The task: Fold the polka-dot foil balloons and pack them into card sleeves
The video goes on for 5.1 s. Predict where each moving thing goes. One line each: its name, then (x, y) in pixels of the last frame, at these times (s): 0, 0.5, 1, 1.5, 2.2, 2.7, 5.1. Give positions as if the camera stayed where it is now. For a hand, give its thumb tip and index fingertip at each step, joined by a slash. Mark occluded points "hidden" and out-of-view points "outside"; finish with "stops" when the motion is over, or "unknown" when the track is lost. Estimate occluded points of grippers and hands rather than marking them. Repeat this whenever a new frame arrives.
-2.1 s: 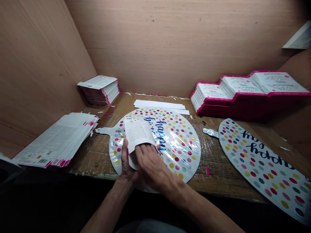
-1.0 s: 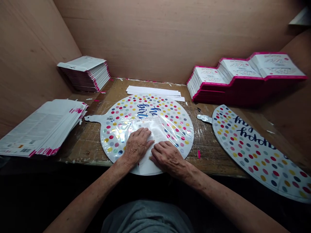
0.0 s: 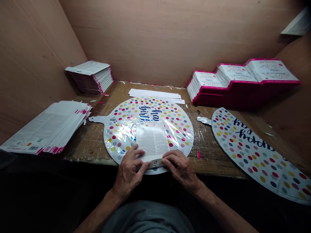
white printed card sleeve: (152, 142) (157, 147) (149, 139) (137, 125) (84, 63) stops
left hand: (146, 161)/(144, 167) (147, 160)/(141, 159) (150, 152)/(147, 148) (126, 135)/(132, 136) (82, 86)/(83, 91) (114, 148)/(115, 146) (101, 110)/(102, 108)
right hand: (165, 159)/(164, 163) (170, 171)/(163, 166) (159, 164)/(159, 156) (130, 140)/(137, 144) (116, 159)/(118, 161) (101, 131)/(100, 131) (122, 106)/(121, 109)

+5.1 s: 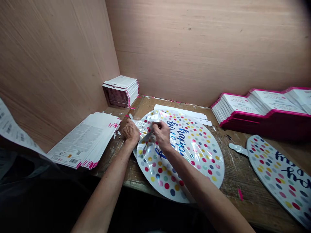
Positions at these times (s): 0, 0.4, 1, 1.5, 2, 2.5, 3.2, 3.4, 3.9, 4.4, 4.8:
polka-dot foil balloon: (175, 148) (167, 146) (179, 150) (185, 148) (179, 148) (187, 131) (180, 131) (179, 130) (192, 138) (168, 162) (166, 142)
left hand: (132, 125)/(131, 122) (163, 203)/(155, 199) (181, 170)/(171, 153) (195, 173)/(188, 183) (177, 143)/(176, 143) (166, 128)/(165, 132) (179, 130)/(171, 123) (177, 127)/(171, 119) (179, 127)/(172, 129) (160, 161)/(156, 164) (154, 155)/(153, 152)
right hand: (154, 125)/(152, 127) (182, 129)/(182, 132) (202, 137)/(206, 128) (199, 178)/(200, 150) (209, 171)/(196, 164) (211, 131)/(207, 133) (197, 146)/(190, 138) (194, 140)/(188, 134) (196, 158)/(193, 153) (187, 169)/(177, 160) (179, 146)/(181, 149)

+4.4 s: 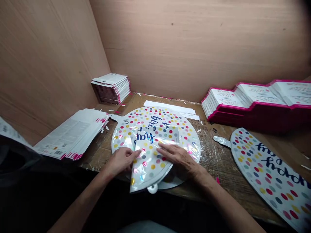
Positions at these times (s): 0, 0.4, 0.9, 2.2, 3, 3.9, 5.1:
polka-dot foil balloon: (153, 155) (152, 137) (150, 143) (147, 162) (172, 169) (152, 163) (152, 164)
white printed card sleeve: (71, 133) (71, 133) (71, 133) (71, 133) (118, 130) (132, 133) (140, 131)
left hand: (141, 153)/(138, 156) (137, 147)/(137, 145) (133, 140)/(137, 137) (125, 138)/(123, 136) (102, 140)/(107, 143) (135, 149)/(137, 153) (129, 139)/(156, 135)
right hand: (167, 160)/(159, 152) (163, 140)/(166, 143) (147, 156)/(142, 152) (143, 150)/(146, 152) (163, 155)/(169, 158) (149, 150)/(151, 142) (156, 170)/(149, 158)

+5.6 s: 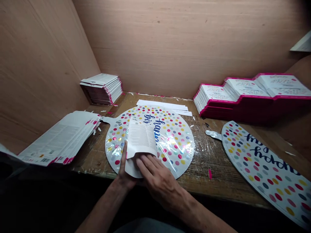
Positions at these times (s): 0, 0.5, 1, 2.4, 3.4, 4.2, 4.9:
white printed card sleeve: (141, 144) (162, 159) (164, 157) (163, 150) (142, 138) (140, 137) (149, 134)
left hand: (131, 144)/(150, 149) (163, 158)/(163, 153) (164, 160)/(164, 148) (162, 167)/(156, 167) (144, 155)/(142, 150) (124, 152)/(125, 160) (134, 152)/(131, 151)

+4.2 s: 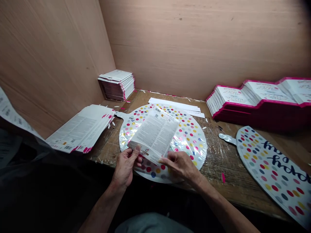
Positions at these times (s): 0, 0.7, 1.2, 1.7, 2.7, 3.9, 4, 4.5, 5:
white printed card sleeve: (155, 134) (163, 132) (124, 76) (118, 75) stops
polka-dot foil balloon: (173, 141) (173, 141) (173, 141) (173, 141) (161, 134) (164, 131) (166, 134) (169, 137) (175, 135)
left hand: (144, 146)/(141, 154) (152, 147)/(147, 146) (115, 85)/(111, 90) (111, 92)/(108, 91) (130, 119)/(131, 121) (155, 106)/(158, 101) (156, 106)/(158, 102) (161, 160)/(147, 171) (165, 123)/(155, 133)
right hand: (158, 164)/(169, 170) (161, 149)/(163, 160) (161, 147)/(157, 153) (154, 142)/(153, 149) (134, 118)/(133, 122) (179, 115)/(181, 121) (184, 120)/(185, 126) (179, 130)/(179, 127) (183, 162)/(179, 153)

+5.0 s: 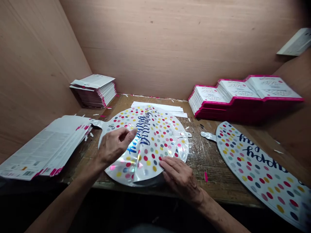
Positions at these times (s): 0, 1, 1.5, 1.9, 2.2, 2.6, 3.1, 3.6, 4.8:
polka-dot foil balloon: (155, 142) (149, 143) (158, 136) (155, 146) (152, 146) (154, 135) (156, 121) (159, 123) (146, 135)
left hand: (140, 132)/(132, 144) (140, 151)/(129, 156) unknown
right hand: (164, 170)/(159, 162) (185, 165)/(187, 166) (171, 128)/(170, 131) (182, 132)/(175, 127) (164, 142)/(158, 130) (175, 145)/(170, 130) (171, 121)/(173, 128) (186, 120)/(189, 117) (148, 162)/(146, 141)

